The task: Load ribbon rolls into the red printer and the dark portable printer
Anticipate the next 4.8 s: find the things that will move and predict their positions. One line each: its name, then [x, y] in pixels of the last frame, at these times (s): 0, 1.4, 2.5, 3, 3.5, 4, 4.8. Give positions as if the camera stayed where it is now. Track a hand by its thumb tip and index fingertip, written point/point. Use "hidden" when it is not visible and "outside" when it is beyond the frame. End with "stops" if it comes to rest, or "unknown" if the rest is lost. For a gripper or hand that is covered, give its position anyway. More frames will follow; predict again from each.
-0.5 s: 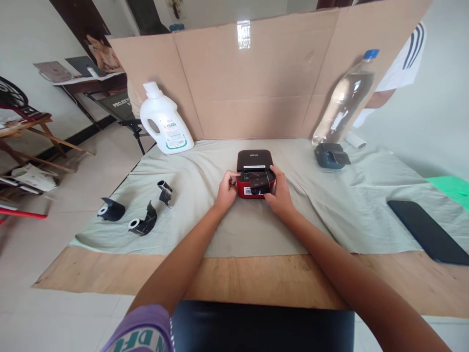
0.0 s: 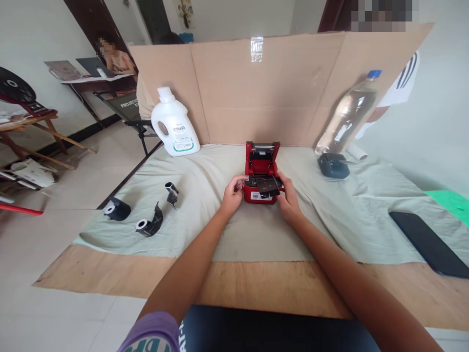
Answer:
black ribbon roll with white core: [264, 183] [183, 161] [174, 177] stops
slim black ribbon roll: [171, 192] [171, 192] [173, 190] [179, 186] [177, 189] [211, 177] [260, 176]
right hand: [276, 193]/[277, 172] [185, 152]/[187, 151] [167, 189]/[168, 187] [182, 178]/[184, 174] [178, 179]/[175, 176] [214, 165]/[208, 163] [265, 170]/[259, 167]

